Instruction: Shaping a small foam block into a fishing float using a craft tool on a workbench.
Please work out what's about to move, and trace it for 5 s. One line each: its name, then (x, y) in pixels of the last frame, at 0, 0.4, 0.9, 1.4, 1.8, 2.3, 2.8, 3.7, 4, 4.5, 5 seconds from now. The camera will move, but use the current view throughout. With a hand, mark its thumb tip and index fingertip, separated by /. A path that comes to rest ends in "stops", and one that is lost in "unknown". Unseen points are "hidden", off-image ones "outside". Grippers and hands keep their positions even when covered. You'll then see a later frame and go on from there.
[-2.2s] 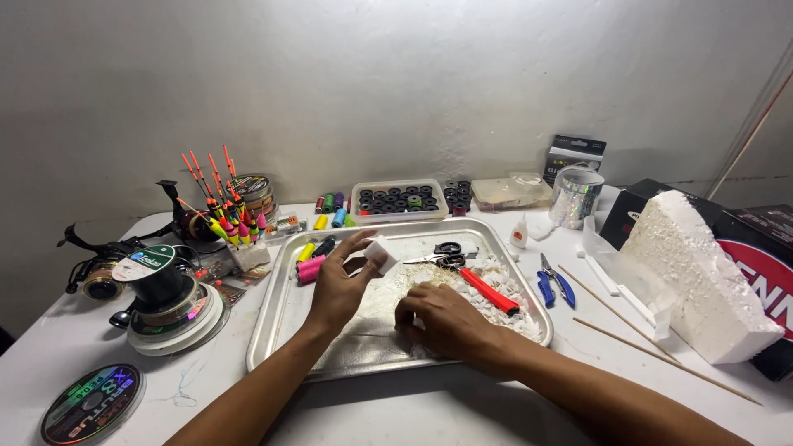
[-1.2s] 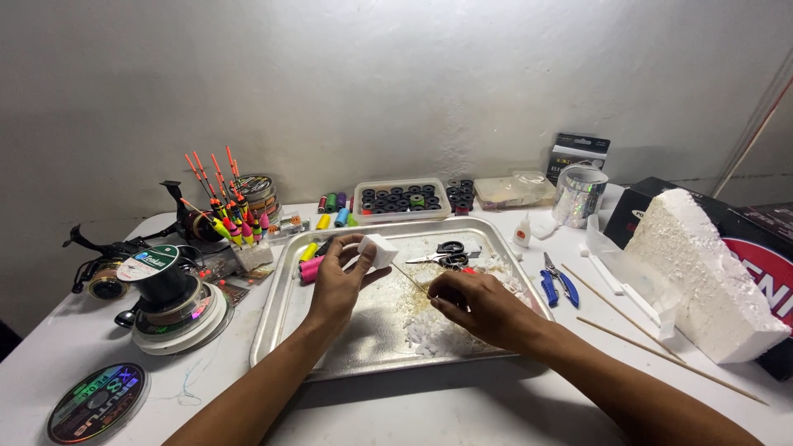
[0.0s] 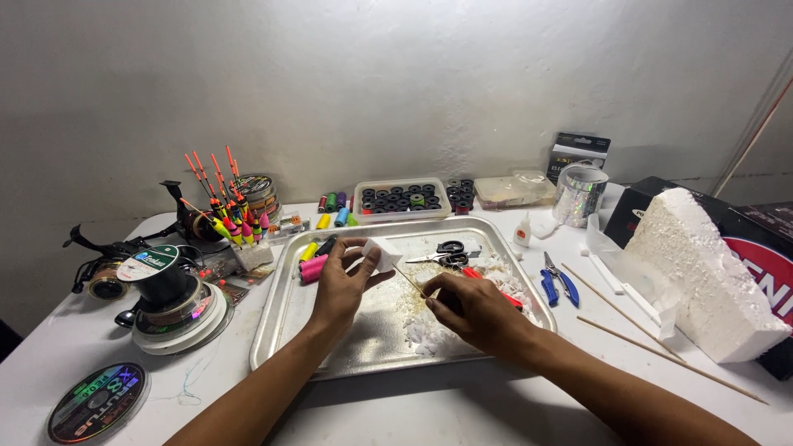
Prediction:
small white foam block: (383, 254) (392, 265) (393, 266) (398, 269) (399, 269) (401, 266) (394, 262) (393, 260) (393, 258) (400, 262) (400, 259)
left hand: (373, 247)/(368, 244) (391, 257)/(386, 253) (393, 262)/(389, 258) (398, 267)/(393, 262) (401, 267)/(394, 263) (401, 260)/(393, 254) (392, 256)/(381, 255) (393, 255)/(380, 253) (394, 254)/(385, 254) (401, 258)/(393, 258) (401, 256)/(391, 252)
right hand: (430, 301)/(424, 293) (423, 301)/(419, 298) (422, 302)/(418, 296) (420, 299)/(420, 296) (421, 299)/(420, 295) (423, 288)/(423, 288) (434, 283)/(440, 286) (424, 287)/(428, 279) (435, 286)/(437, 287) (430, 283)/(433, 291) (431, 275)/(427, 286)

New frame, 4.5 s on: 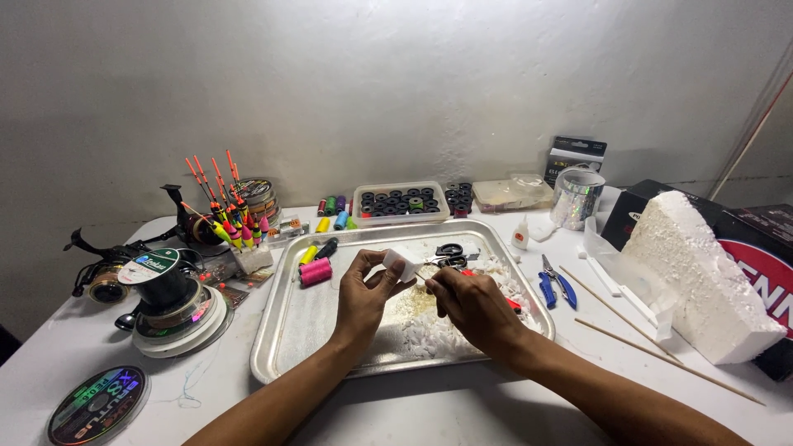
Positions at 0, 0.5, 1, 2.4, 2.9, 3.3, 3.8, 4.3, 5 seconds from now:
small white foam block: (400, 265) (400, 262) (398, 259) (405, 269) (409, 270) (409, 269) (407, 268) (413, 272) (414, 285)
short thin wooden stick: (421, 279) (420, 276) (419, 275) (407, 268) (409, 269) (409, 268) (407, 267) (413, 272) (414, 285)

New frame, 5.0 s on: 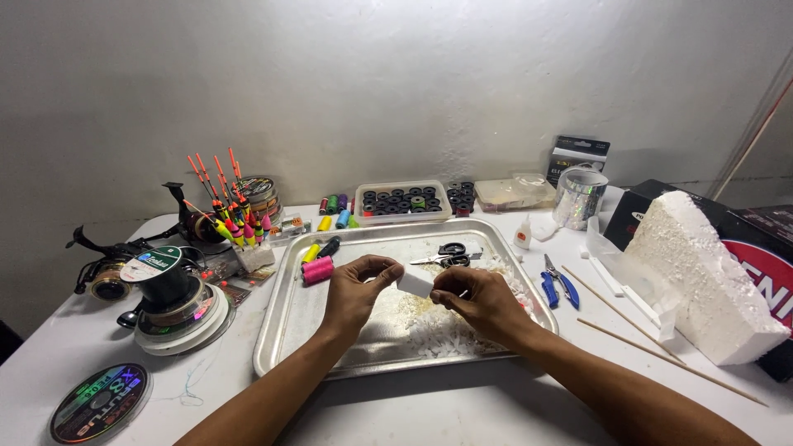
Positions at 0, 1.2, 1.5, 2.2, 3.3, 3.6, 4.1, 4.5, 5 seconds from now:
small white foam block: (415, 282) (417, 277) (417, 277) (403, 263) (400, 263) (400, 264) (400, 264) (405, 268) (408, 272)
short thin wooden stick: (415, 282) (416, 277) (417, 277) (401, 260) (400, 268) (400, 269) (400, 268) (405, 274) (408, 276)
red utility knife: hidden hidden hidden (476, 282) (471, 256) (466, 258) (459, 252) (459, 241) (449, 243)
left hand: (404, 267)/(398, 264) (407, 265)/(399, 253) (403, 266)/(385, 237) (399, 270)/(393, 243) (399, 275)/(390, 240) (400, 277)/(390, 241) (403, 277)/(393, 244) (415, 287)/(400, 250) (415, 289)/(402, 254)
right hand: (431, 294)/(430, 289) (436, 285)/(431, 283) (437, 288)/(430, 285) (453, 279)/(448, 270) (479, 258)/(474, 258) (473, 260)/(466, 257) (468, 268)/(457, 248) (467, 262)/(457, 234) (468, 273)/(449, 232)

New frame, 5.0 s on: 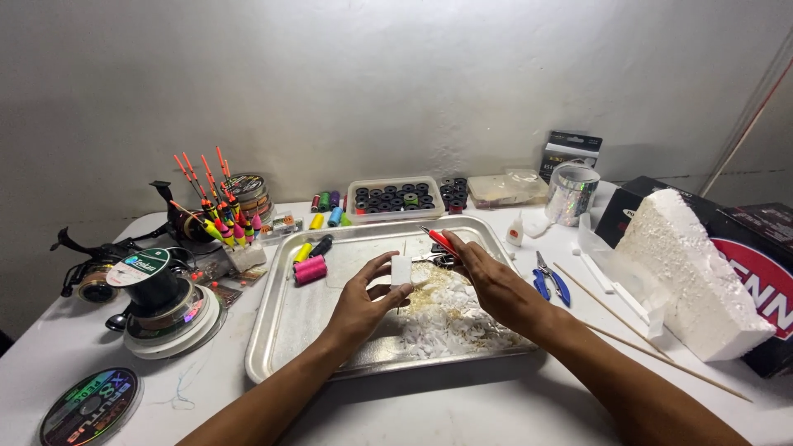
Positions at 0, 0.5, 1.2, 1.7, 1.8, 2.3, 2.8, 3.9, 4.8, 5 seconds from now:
small white foam block: (401, 271) (404, 271) (408, 272) (409, 273) (410, 275) (412, 280) stops
short thin wooden stick: (401, 275) (404, 276) (408, 281) (409, 281) (410, 282) (413, 289) stops
red utility knife: (442, 242) (446, 247) (439, 260) (442, 272) (439, 277) (433, 291) (436, 287) (440, 275) (434, 281) (440, 277)
left hand: (409, 289)/(395, 253) (412, 287)/(400, 257) (415, 288)/(404, 257) (416, 290)/(405, 257) (417, 293)/(405, 261) (426, 302)/(410, 268) (422, 301)/(409, 271) (423, 303)/(411, 270) stops
right hand: (462, 272)/(443, 231) (454, 269)/(451, 256) (446, 275)/(434, 257) (438, 283)/(431, 263) (439, 286)/(430, 268) (433, 296)/(438, 291) (436, 290)/(439, 285) (443, 279)/(448, 277) (433, 285)/(441, 283) (439, 281)/(447, 279)

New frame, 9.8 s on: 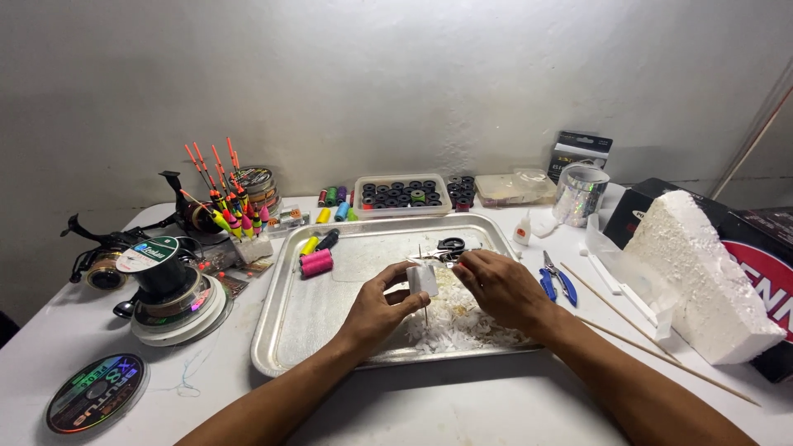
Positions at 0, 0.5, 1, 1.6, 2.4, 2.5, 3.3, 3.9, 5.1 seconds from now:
red utility knife: (451, 264) (437, 271) (438, 272) (437, 270) (449, 265) (441, 271) (443, 273) (437, 275) (448, 264)
right hand: (454, 268)/(465, 278) (434, 274)/(444, 280) (438, 273)/(447, 281) (439, 271)/(446, 278) (452, 270)/(461, 280) (444, 272)/(451, 284) (445, 278)/(451, 277) (439, 277)/(447, 277) (450, 272)/(461, 277)

